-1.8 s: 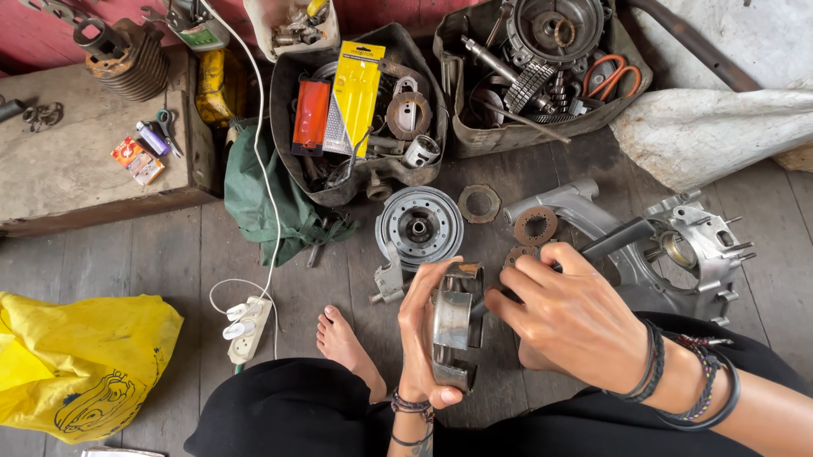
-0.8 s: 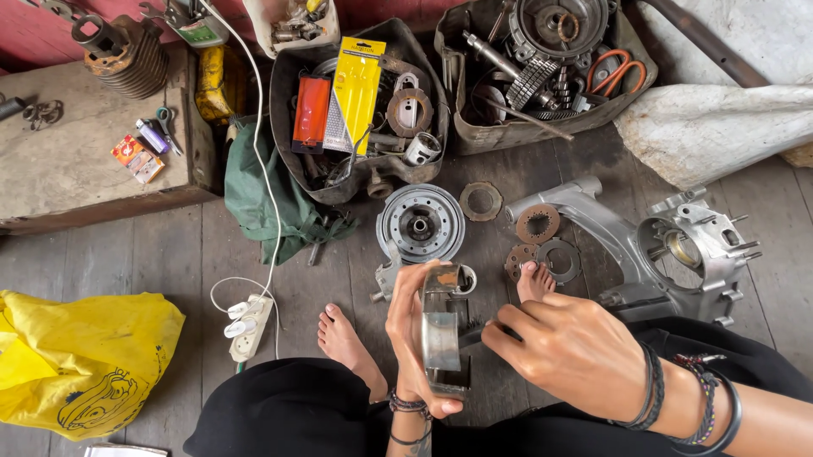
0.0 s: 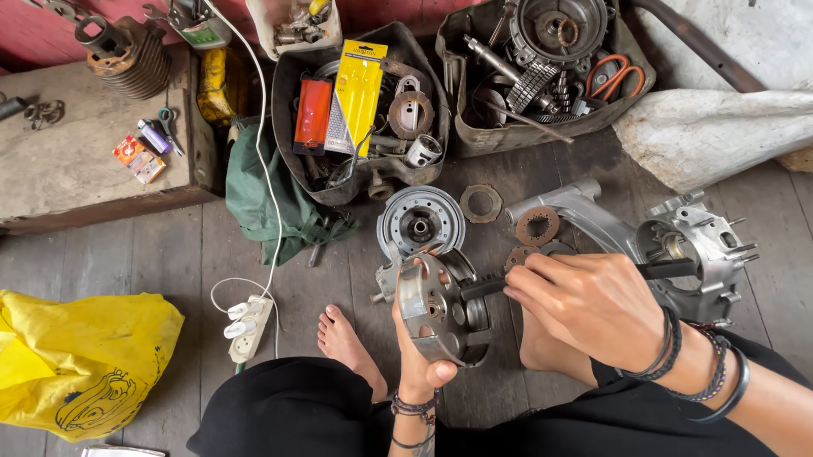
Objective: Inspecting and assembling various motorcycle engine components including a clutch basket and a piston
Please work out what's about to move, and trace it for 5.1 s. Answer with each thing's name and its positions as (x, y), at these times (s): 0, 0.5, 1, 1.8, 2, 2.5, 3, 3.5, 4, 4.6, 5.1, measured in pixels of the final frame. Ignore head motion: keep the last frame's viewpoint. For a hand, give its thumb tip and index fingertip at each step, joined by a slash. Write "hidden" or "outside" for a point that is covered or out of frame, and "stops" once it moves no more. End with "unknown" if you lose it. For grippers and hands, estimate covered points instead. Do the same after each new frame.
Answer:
perforated metal clutch basket: (443, 308) (455, 305) (487, 320) (483, 318) (484, 313) (483, 317) stops
black-handled wire brush: (578, 277) (593, 267) (553, 269) (549, 268) (565, 257) (579, 242) (563, 280) (574, 280) (585, 280) (570, 237) (564, 252)
left hand: (446, 371)/(423, 263) (442, 351)/(444, 269) (457, 357)/(458, 283) (451, 349)/(448, 284) (454, 346)/(454, 280) (464, 355)/(469, 282) (466, 364)/(470, 280) (485, 373)/(465, 266) (485, 362)/(463, 262) (421, 313)/(492, 291) (414, 310)/(489, 309)
right hand: (511, 287)/(533, 290) (525, 276)/(534, 279) (503, 278)/(518, 272) (498, 270)/(520, 267) (505, 260)/(522, 260) (524, 251)/(543, 248) (511, 281)/(526, 278) (513, 282)/(528, 275) (521, 278)/(540, 269) (513, 265)/(514, 265) (499, 267)/(507, 272)

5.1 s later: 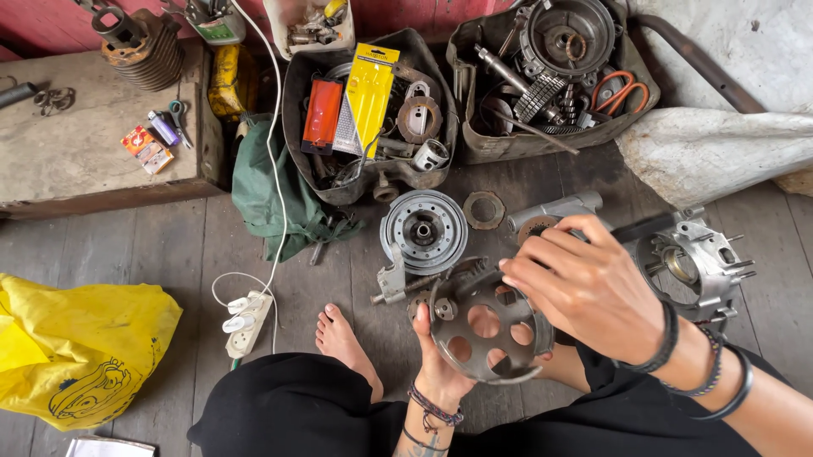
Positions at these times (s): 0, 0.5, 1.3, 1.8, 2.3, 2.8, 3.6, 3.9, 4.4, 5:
perforated metal clutch basket: (490, 322) (477, 317) (476, 317) (469, 307) (479, 325) (472, 326) (463, 320) (476, 322) (487, 327) (472, 333)
black-handled wire brush: (572, 254) (573, 271) (556, 282) (535, 323) (532, 321) (531, 324) (553, 297) stops
left hand: (419, 308)/(492, 310) (410, 294)/(468, 285) (414, 307)/(480, 292) (408, 307)/(467, 287) (432, 326)/(470, 311) (419, 326)/(469, 293) (407, 319)/(460, 289) (437, 326)/(468, 287) (444, 345)/(473, 288) (424, 344)/(462, 299)
right hand: (508, 266)/(515, 272) (525, 270)/(527, 264) (498, 289)/(514, 287) (494, 317)/(509, 310) (491, 315)/(505, 306) (492, 325)/(505, 315) (494, 320)/(506, 313) (491, 320)/(502, 318) (509, 328)/(514, 320) (518, 315)/(524, 319)

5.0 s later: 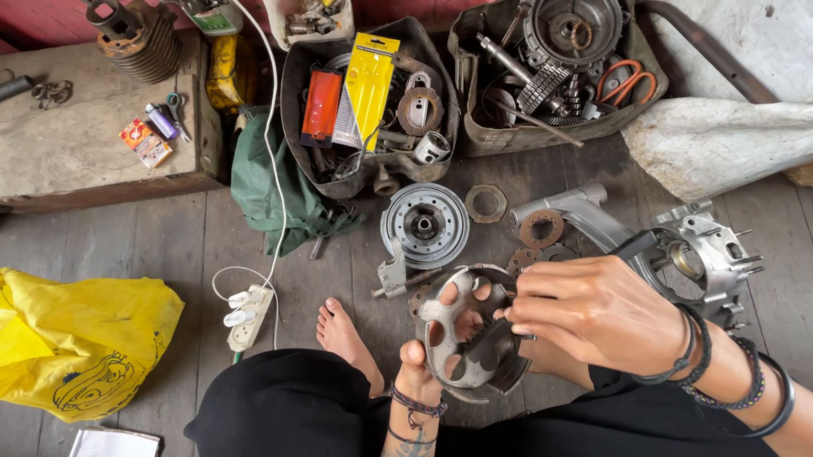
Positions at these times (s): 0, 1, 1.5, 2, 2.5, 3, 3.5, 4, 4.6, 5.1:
perforated metal clutch basket: (474, 331) (444, 305) (446, 293) (507, 306) (505, 338) (505, 340) (502, 294) (510, 243) (496, 262) (490, 272)
black-handled wire brush: (559, 297) (570, 259) (545, 318) (585, 273) (551, 252) (550, 255) (549, 233) (524, 220) (508, 245) (505, 247)
silver piston: hidden hidden hidden hidden (460, 278) (460, 278) (460, 278) (460, 278) (462, 277) (465, 251)
left hand: (425, 342)/(465, 296) (401, 327)/(424, 291) (395, 306)/(446, 268) (418, 273)/(498, 259) (424, 307)/(486, 290) (420, 322)/(481, 304) (417, 270)/(476, 252) (473, 301)/(452, 264) (468, 300)/(457, 269) (448, 268)/(447, 258)
right hand: (521, 315)/(527, 319) (535, 280)/(544, 253) (501, 323)/(487, 295) (535, 280)/(549, 285) (516, 280)/(530, 287) (513, 282)/(531, 292) (519, 249)/(545, 263) (521, 226)/(529, 227) (507, 250)/(513, 253) (500, 251)/(506, 257)

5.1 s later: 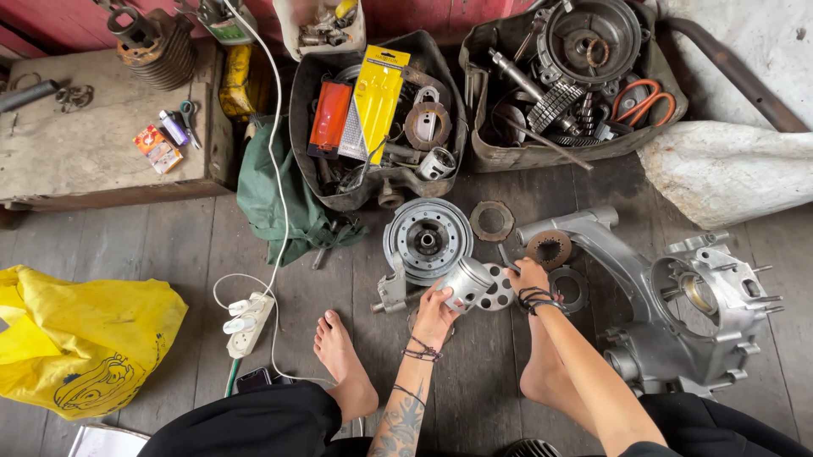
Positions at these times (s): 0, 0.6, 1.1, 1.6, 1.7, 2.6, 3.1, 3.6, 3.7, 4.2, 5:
black-handled wire brush: (513, 267) (513, 268) (608, 185) (579, 285) (572, 285) (555, 310) (562, 307) (538, 361) (544, 351) (550, 348) (555, 359)
silver piston: (465, 283) (479, 325) hidden hidden hidden hidden hidden hidden hidden hidden hidden
left hand: (452, 289)/(452, 278) (461, 289)/(475, 248) (444, 329)/(464, 276) (450, 361)/(479, 301) (449, 357)/(473, 302) (447, 345)/(462, 295) (439, 340)/(452, 292) (433, 352)/(422, 281) (451, 364)/(440, 294) (447, 370)/(444, 304) (452, 364)/(446, 296)
right hand: (508, 270)/(514, 277) (504, 268)/(506, 263) (583, 189)/(590, 192) (527, 350)/(548, 294) (516, 357)/(540, 300) (487, 403)/(520, 348) (503, 381)/(520, 327) (511, 363)/(526, 354) (517, 354)/(535, 352) (526, 348)/(548, 351) (524, 362)/(544, 365)

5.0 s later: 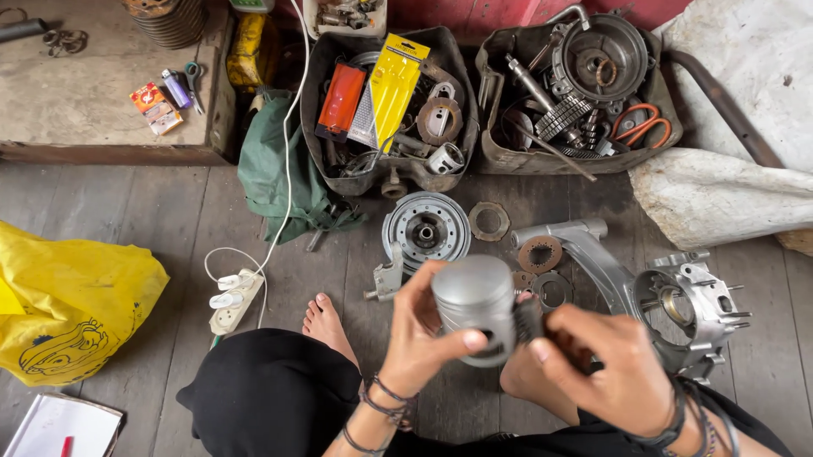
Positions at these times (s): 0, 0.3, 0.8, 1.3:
black-handled wire brush: (565, 343) (571, 342) (601, 294) (592, 276)
silver piston: (475, 310) (485, 315) (493, 319) (480, 305)
left hand: (480, 336)/(469, 276) (492, 335)/(474, 283) (494, 335)/(487, 291) (496, 326)/(471, 279)
right hand: (536, 344)/(553, 348) (538, 340)/(556, 341) (575, 327)/(556, 296) (532, 337)/(553, 295)

